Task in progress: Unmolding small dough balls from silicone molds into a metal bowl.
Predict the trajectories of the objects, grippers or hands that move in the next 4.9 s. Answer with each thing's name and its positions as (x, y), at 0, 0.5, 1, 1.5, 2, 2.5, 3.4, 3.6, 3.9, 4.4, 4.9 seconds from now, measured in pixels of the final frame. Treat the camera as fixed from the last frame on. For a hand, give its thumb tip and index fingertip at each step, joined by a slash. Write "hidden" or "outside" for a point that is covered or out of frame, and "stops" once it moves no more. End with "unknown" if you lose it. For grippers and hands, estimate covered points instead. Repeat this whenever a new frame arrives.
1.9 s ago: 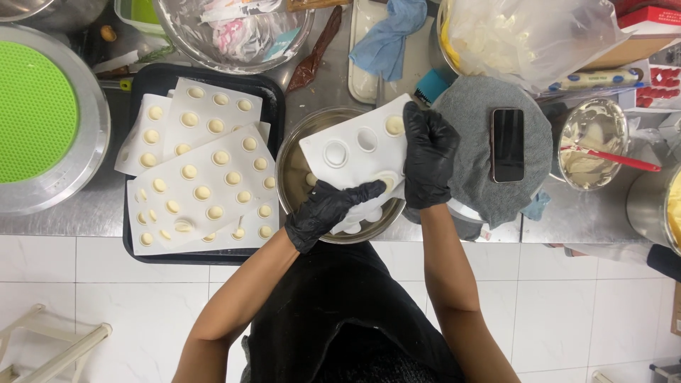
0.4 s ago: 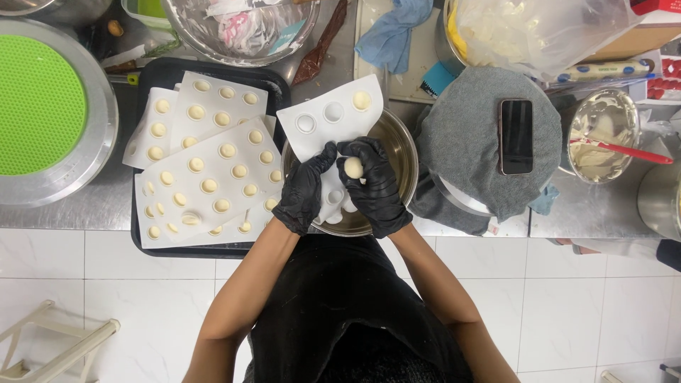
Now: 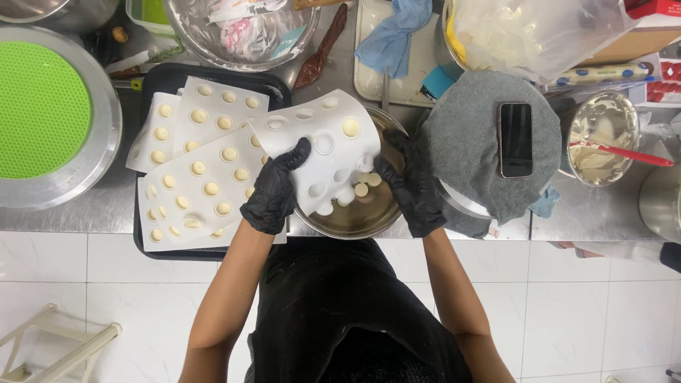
white silicone mold: (321, 149) (343, 188) (353, 215) (347, 161) (350, 165) (348, 147) (360, 162) (369, 164) (367, 159) (368, 161) (377, 127)
small dough ball: (350, 128) (339, 170) (358, 206) (336, 161) (332, 165) (385, 187) hidden hidden hidden hidden hidden
left hand: (306, 143)/(314, 134) (348, 175)/(318, 111) (362, 220)/(362, 190) (321, 147)/(337, 153) (321, 154)/(329, 151) (303, 133)/(311, 132) (352, 189)/(351, 169) (355, 196)/(352, 168) (350, 196)/(350, 171) (340, 180)/(347, 161) (313, 152)/(327, 141)
right hand: (376, 164)/(382, 140) (346, 156)/(344, 140) (349, 141)/(347, 134) (327, 183)/(331, 139) (332, 178)/(325, 150) (365, 189)/(375, 176) (373, 161)/(369, 146) (378, 152)/(377, 142) (378, 155)/(385, 143) (387, 143)/(385, 134) (378, 153)/(383, 120)

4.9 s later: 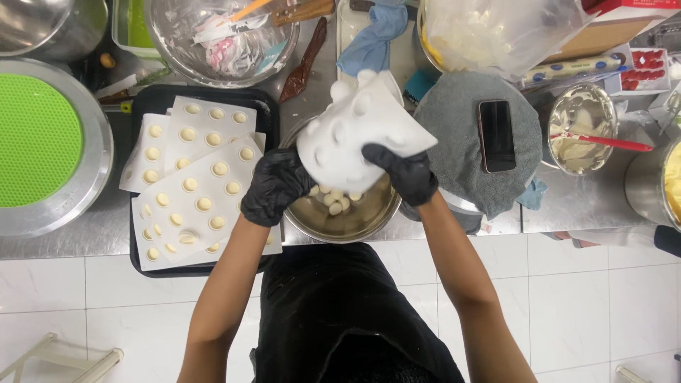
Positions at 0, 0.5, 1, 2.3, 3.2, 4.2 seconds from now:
white silicone mold: (360, 133) (352, 150) (331, 84) (343, 71) stops
white silicone mold: (205, 198) (205, 198) (179, 218) (302, 213) (347, 163) (343, 150)
left hand: (302, 161)/(315, 150) (305, 160)/(298, 146) (239, 185)/(217, 166) (277, 208)/(280, 178) (326, 195)/(327, 161) (344, 177)/(331, 126)
right hand: (362, 156)/(365, 126) (403, 142)/(406, 124) (361, 59)/(366, 29) (321, 194)/(319, 162) (353, 142)/(357, 128) (340, 142)/(348, 128)

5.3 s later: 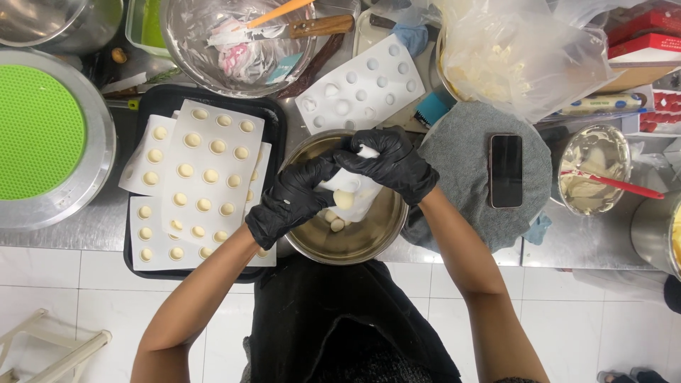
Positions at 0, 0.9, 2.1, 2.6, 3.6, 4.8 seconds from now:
white silicone mold: (353, 186) (348, 184) (349, 186) (341, 206) (339, 196) (353, 197)
left hand: (338, 200)/(339, 160) (358, 176)/(357, 149) (356, 200)/(349, 152) (347, 183)/(353, 176) (329, 189)/(340, 164) (345, 202)/(355, 178)
right hand: (341, 163)/(345, 152) (365, 139)/(358, 135) (361, 130)/(366, 147) (356, 140)/(355, 148) (358, 119)/(367, 141) (362, 113)/(358, 127)

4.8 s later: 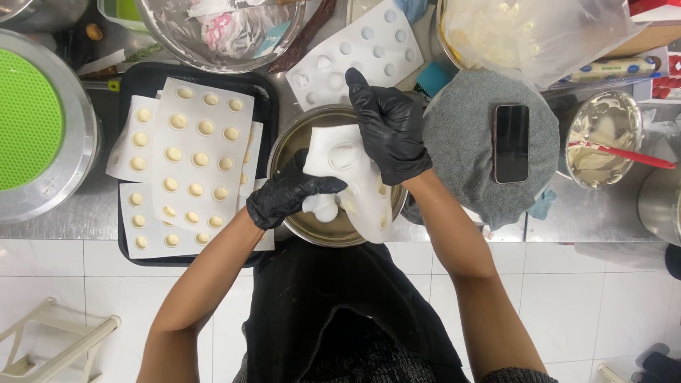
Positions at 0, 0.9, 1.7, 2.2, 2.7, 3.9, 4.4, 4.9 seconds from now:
white silicone mold: (349, 179) (359, 180) (331, 171) (335, 159) (325, 134) (361, 151) (358, 121) (370, 113)
left hand: (341, 184)/(352, 158) (361, 180)/(363, 168) (336, 196)/(338, 167) (333, 188)/(336, 156) (279, 144)/(301, 127) (348, 191)/(352, 180) (336, 207)/(338, 139) (358, 163)/(358, 143)
right hand: (355, 86)/(352, 102) (344, 89)/(345, 99) (331, 87)/(324, 83) (325, 86)/(323, 94) (378, 57)/(379, 78) (398, 89)/(398, 94) (411, 82)/(411, 89) (427, 67)/(423, 67)

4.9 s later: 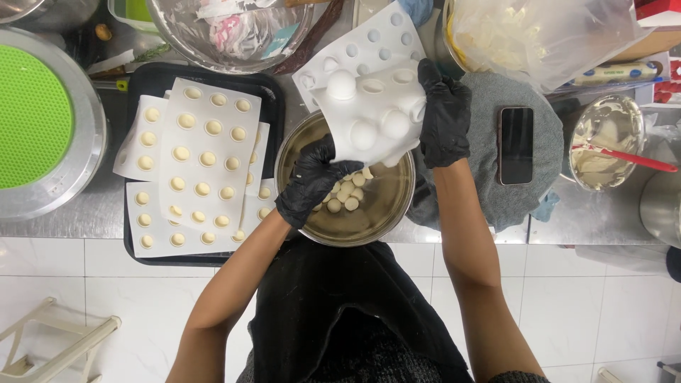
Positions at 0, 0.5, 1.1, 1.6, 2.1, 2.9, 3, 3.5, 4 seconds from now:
white silicone mold: (370, 115) (359, 149) (361, 117) (367, 126) (359, 153) (340, 143) (339, 142) (328, 124) (358, 167)
left hand: (358, 164)/(358, 144) (356, 189)/(357, 168) (341, 198)/(342, 147) (366, 151)/(358, 122) (364, 158)/(362, 139) (332, 184)/(332, 147) (328, 181)/(329, 149) (320, 163)/(314, 135) (348, 183)/(339, 108)
right hand: (427, 69)/(423, 69) (391, 71)/(389, 85) (415, 64)/(408, 61) (419, 77)/(410, 60) (390, 123)/(399, 103) (370, 117)/(373, 101) (366, 117)/(369, 102) (374, 111)/(363, 100) (358, 145)/(369, 142)

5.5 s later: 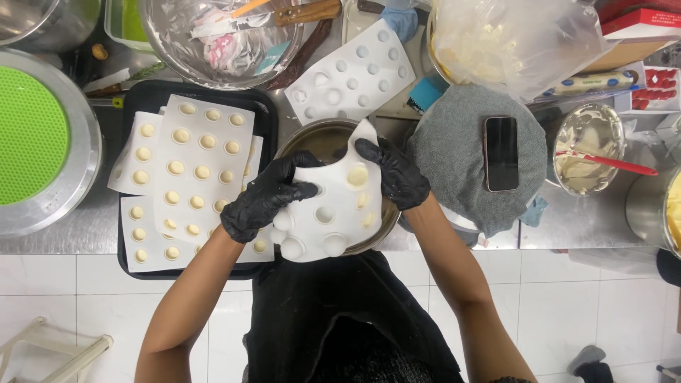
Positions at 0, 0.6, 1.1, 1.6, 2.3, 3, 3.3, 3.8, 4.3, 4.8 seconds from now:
white silicone mold: (332, 202) (334, 204) (325, 203) (311, 185) (322, 174) (302, 178) (309, 163) (294, 163) (300, 163) (318, 209)
small dough ball: (358, 176) (336, 201) (325, 187) (381, 185) hidden hidden hidden hidden hidden hidden
small dough ball: hidden hidden hidden (324, 177) (333, 192) (321, 172) (327, 176) (375, 206) hidden hidden
left hand: (317, 193)/(322, 169) (329, 204)/(335, 180) (320, 191)/(325, 185) (295, 163)/(310, 160) (326, 189)/(316, 152) (310, 176)/(308, 156) (304, 172)/(307, 161) (284, 173)/(290, 160) (287, 191)/(289, 178) (337, 207)/(332, 160)
right hand: (365, 145)/(355, 130) (333, 153)/(329, 142) (333, 146)/(337, 117) (371, 190)/(367, 168) (330, 146)/(336, 126) (320, 183)/(325, 135) (321, 184)/(312, 162) (385, 208)/(370, 194) (346, 159)/(341, 139) (331, 177)/(336, 162)

